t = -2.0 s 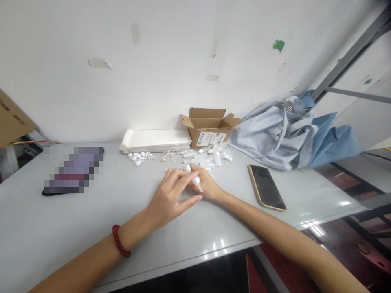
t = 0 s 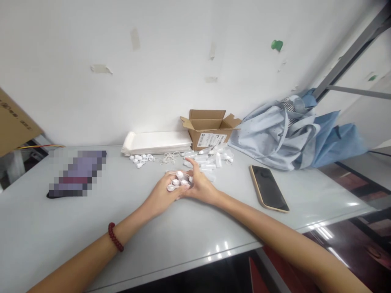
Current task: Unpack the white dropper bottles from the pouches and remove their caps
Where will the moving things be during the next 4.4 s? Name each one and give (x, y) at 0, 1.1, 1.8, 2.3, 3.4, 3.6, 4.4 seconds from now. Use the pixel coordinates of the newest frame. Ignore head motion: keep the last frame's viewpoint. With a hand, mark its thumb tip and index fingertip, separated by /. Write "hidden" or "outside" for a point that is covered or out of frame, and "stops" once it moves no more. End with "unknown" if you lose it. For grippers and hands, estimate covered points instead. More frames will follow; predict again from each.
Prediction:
bunch of small dropper bottles: (180, 181) (184, 181) (186, 186) (186, 184) (190, 179) (190, 178) (188, 182)
left hand: (187, 184)/(188, 180) (193, 185)/(186, 167) (202, 200)/(178, 159) (199, 189)/(178, 161) (183, 177)/(184, 171) (181, 179)/(180, 181) (183, 179)/(179, 185)
right hand: (176, 200)/(184, 159) (176, 203)/(178, 176) (179, 196)/(179, 178) (179, 196)/(181, 186) (183, 192)/(186, 178) (186, 190)/(188, 178) (185, 189)/(187, 183)

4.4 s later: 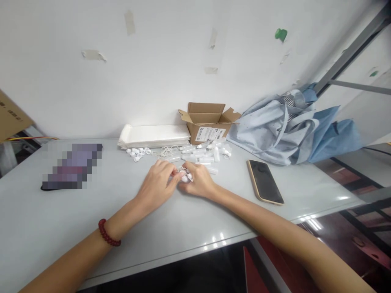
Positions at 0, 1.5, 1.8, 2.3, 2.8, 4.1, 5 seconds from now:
left hand: (180, 172)/(176, 178) (181, 171)/(179, 178) (172, 165)/(170, 171) (178, 181)/(183, 175) (178, 177)/(178, 182) (169, 167)/(167, 168) (175, 177)/(171, 183)
right hand: (183, 182)/(185, 177) (178, 183)/(179, 174) (180, 182)/(182, 172) (184, 183)/(184, 172) (184, 185)/(183, 174) (185, 183)/(182, 170) (180, 191)/(177, 172)

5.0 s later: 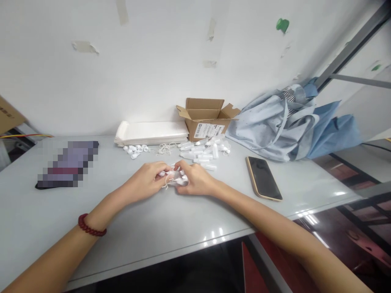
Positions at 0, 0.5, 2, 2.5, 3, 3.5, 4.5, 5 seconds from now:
handful of white bottle caps: hidden (159, 172) (152, 159) (166, 178) (164, 179) hidden hidden (166, 190)
left hand: (173, 175)/(169, 180) (172, 173)/(172, 174) (155, 148)/(158, 156) (180, 178)/(183, 170) (180, 176)/(179, 176) (180, 173)/(174, 187) (181, 177)/(173, 189) (179, 176)/(172, 190)
right hand: (178, 188)/(175, 169) (178, 188)/(176, 169) (181, 179)/(181, 162) (180, 179)/(182, 161) (181, 180)/(182, 171) stops

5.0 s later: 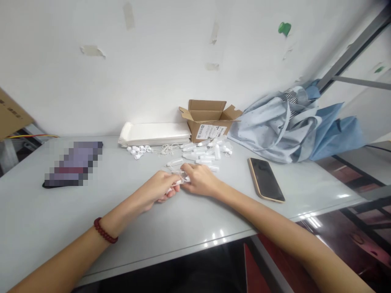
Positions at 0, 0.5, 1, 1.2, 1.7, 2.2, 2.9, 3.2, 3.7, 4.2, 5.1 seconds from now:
handful of white bottle caps: (169, 190) (159, 176) (173, 186) (171, 183) hidden hidden (169, 192) (169, 193) (166, 193) (155, 174) (169, 182)
left hand: (182, 177)/(175, 190) (173, 162)/(172, 170) (187, 181)/(188, 177) (188, 183)/(187, 181) (184, 181)/(183, 181) (185, 180)/(181, 188) (185, 174)/(177, 194) (185, 175)/(177, 195) (186, 176)/(175, 194) (167, 163)/(165, 173) (181, 179)/(180, 175)
right hand: (183, 182)/(183, 172) (186, 178)/(186, 167) (186, 179)/(183, 162) (186, 179)/(181, 163) (186, 182)/(180, 164) (188, 179)/(185, 168) (188, 180)/(184, 169) (188, 180)/(184, 169) (189, 179)/(184, 168) (189, 177)/(185, 154) (186, 183)/(177, 162)

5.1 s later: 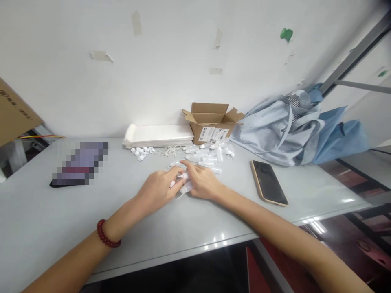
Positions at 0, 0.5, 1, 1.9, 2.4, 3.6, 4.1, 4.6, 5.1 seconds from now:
handful of white bottle caps: (172, 183) (169, 179) (166, 177) (167, 178) (165, 188) (131, 157) (133, 161) (130, 163) (129, 160)
left hand: (185, 180)/(183, 177) (183, 176)/(179, 180) (184, 179)/(177, 184) (186, 176)/(175, 186) (183, 174)/(174, 187) (123, 142)/(126, 142) (119, 142)/(124, 141) (121, 142)/(122, 142) (134, 168)/(128, 159)
right hand: (189, 184)/(180, 163) (191, 179)/(187, 171) (191, 179)/(188, 172) (192, 180)/(188, 172) (192, 180)/(188, 172) (193, 180)/(189, 171) stops

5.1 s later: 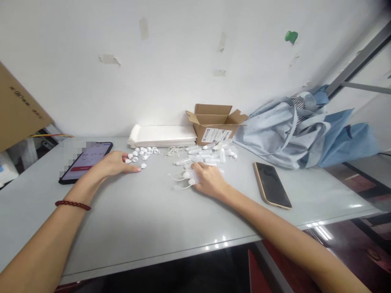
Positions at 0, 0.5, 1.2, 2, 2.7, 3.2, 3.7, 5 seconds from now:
bunch of small dropper bottles: (190, 177) (190, 177) (190, 177) (199, 160) (191, 173) (194, 172) (191, 175) (191, 187)
handful of white bottle caps: (133, 160) (136, 158) (139, 156) stops
right hand: (197, 180)/(193, 170) (196, 180)/(193, 171) (195, 180)/(193, 171) (195, 168)/(198, 165) (187, 186)/(189, 182) (190, 186)/(194, 180) (188, 189)/(189, 187) (190, 198)/(195, 195)

